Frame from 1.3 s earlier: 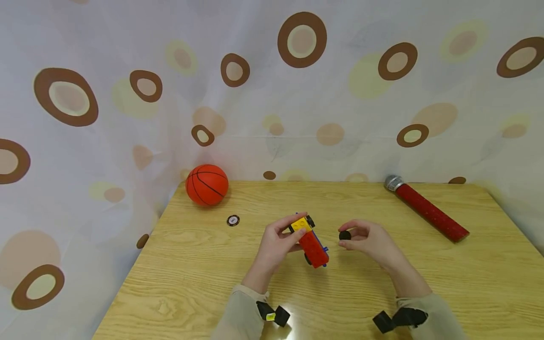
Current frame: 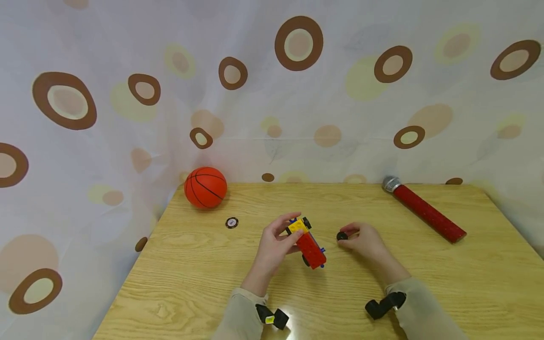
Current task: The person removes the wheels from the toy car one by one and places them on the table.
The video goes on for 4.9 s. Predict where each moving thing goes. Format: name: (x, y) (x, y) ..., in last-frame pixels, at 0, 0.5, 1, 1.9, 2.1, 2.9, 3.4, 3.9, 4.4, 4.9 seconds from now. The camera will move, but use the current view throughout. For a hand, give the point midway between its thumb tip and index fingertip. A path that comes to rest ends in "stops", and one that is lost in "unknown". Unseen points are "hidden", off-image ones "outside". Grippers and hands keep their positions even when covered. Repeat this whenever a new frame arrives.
right hand: (343, 235) (341, 236) (341, 237) (341, 229) (339, 223) (319, 225) (315, 229) stops

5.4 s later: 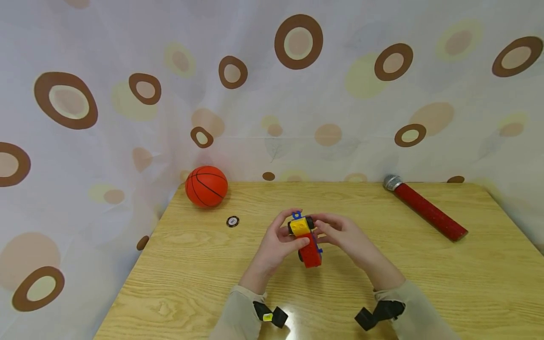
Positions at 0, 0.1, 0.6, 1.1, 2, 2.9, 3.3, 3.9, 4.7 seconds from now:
red, yellow and blue toy car: (305, 241) (306, 242) (308, 243) (309, 243) (311, 247) (313, 248) (313, 249) (303, 241) (302, 239)
black toy wheel: (309, 223) (310, 224) (314, 226) (317, 227) (321, 231) (322, 231) (323, 233) (334, 223) (344, 221)
black toy wheel: (290, 229) (291, 228) (293, 228) (296, 228) (299, 232) (300, 232) (301, 233) (289, 227) (289, 225)
left hand: (309, 221) (310, 222) (313, 226) (315, 227) (317, 230) (319, 231) (317, 231) (308, 226) (307, 223)
right hand: (316, 217) (316, 219) (316, 223) (318, 224) (323, 228) (324, 229) (326, 229) (335, 219) (345, 214)

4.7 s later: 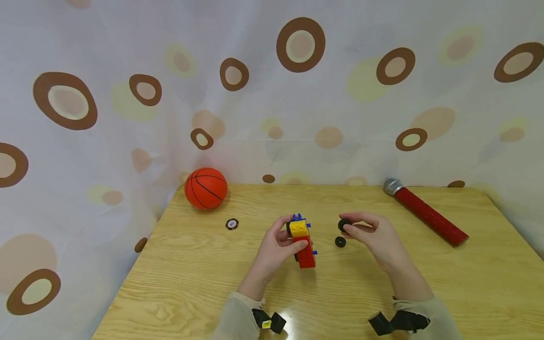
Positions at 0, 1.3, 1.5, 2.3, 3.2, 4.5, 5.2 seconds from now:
black toy wheel: (345, 225) (367, 219) (368, 222) (366, 233) (365, 240) (364, 241) hidden
right hand: (346, 218) (367, 215) (367, 218) (367, 230) (365, 237) (361, 215) (335, 218)

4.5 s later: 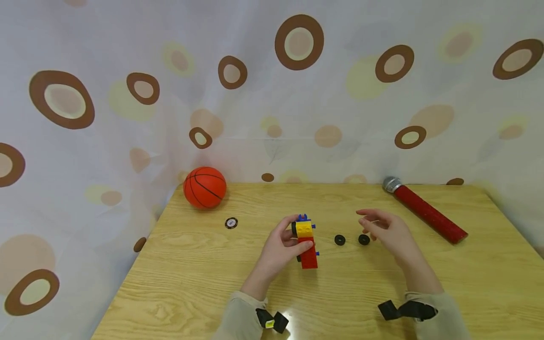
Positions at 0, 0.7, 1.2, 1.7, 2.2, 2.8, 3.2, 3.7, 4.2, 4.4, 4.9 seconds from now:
red, yellow and blue toy car: (307, 243) (309, 243) (312, 245) (313, 246) (315, 242) (313, 234) (311, 231) (315, 232) (314, 230) (311, 232) (307, 233)
black toy wheel: (294, 229) (297, 228) (300, 229) (303, 230) (309, 223) (317, 218) (323, 218) (332, 223) (332, 224) (332, 230) (327, 239)
left hand: (313, 226) (316, 224) (318, 225) (321, 227) (320, 230) (313, 225) (308, 221) (308, 223) (307, 223) (305, 220) (306, 217)
right hand: (361, 213) (334, 216) (324, 220) (320, 226) (329, 221) (335, 222) (332, 224) (332, 230) (329, 232) (326, 235) (325, 236)

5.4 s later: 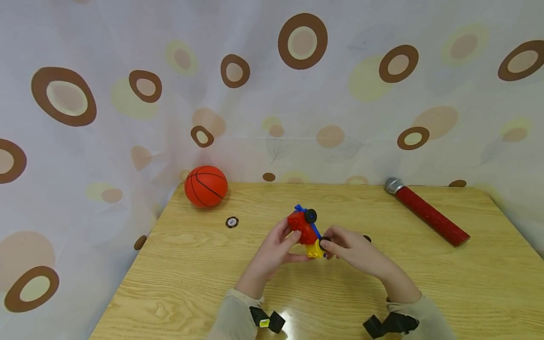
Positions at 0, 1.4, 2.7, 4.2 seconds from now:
black toy wheel: (325, 244) (329, 253) (343, 239) (376, 233)
right hand: (325, 241) (330, 256) (346, 242) (379, 233)

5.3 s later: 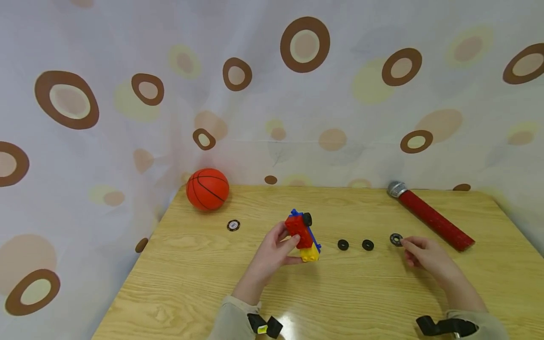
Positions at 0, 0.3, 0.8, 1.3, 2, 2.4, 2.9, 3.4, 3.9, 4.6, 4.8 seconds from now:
red, yellow and blue toy car: (303, 237) (303, 237) (303, 238) (304, 238) (302, 237) (302, 239) (303, 238) (304, 241) (306, 243) (316, 249) (318, 251)
left hand: (306, 226) (306, 226) (306, 228) (308, 227) (306, 225) (305, 226) (307, 226) (307, 228) (309, 230) (317, 231) (319, 233)
right hand: (401, 239) (400, 242) (400, 245) (399, 249) (400, 244) (392, 238) (374, 234) (356, 233) (349, 232) (337, 231) (335, 232)

